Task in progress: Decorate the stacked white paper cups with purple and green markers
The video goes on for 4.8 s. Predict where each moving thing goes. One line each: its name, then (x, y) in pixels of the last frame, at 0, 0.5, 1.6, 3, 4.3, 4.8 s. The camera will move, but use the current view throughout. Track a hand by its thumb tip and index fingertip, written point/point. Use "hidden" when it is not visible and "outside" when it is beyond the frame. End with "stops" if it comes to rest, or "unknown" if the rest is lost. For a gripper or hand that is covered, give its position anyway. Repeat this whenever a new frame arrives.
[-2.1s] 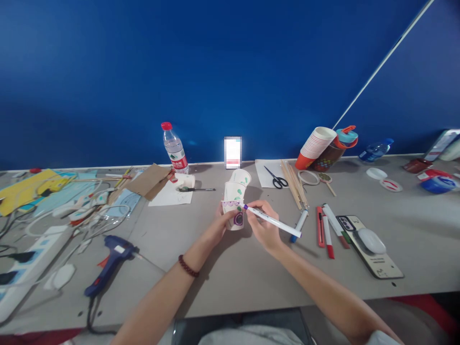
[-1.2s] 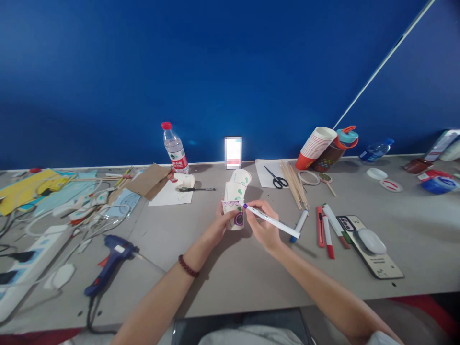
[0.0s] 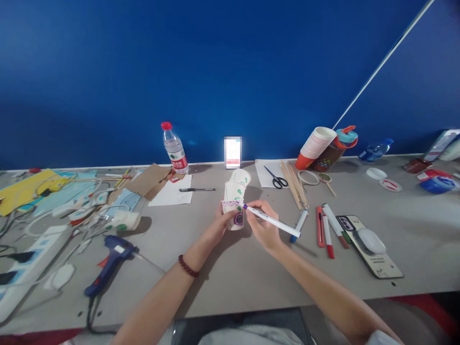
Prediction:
decorated stack of white paper cups: (235, 199) (231, 196) (234, 182) hidden (231, 187) (233, 186)
purple marker with white barrel: (272, 220) (267, 220) (259, 220) hidden (250, 217) (252, 214)
single white paper cup: (126, 220) (126, 220) (126, 220) (330, 104) (325, 135) (325, 135)
left hand: (240, 210)/(235, 200) (235, 204)/(231, 197) (208, 196)/(203, 179) (324, 122)/(337, 118) (195, 219)/(195, 210) (114, 275)/(109, 270)
right hand: (248, 211)/(248, 209) (253, 205)/(251, 197) (241, 214)/(254, 195) unknown

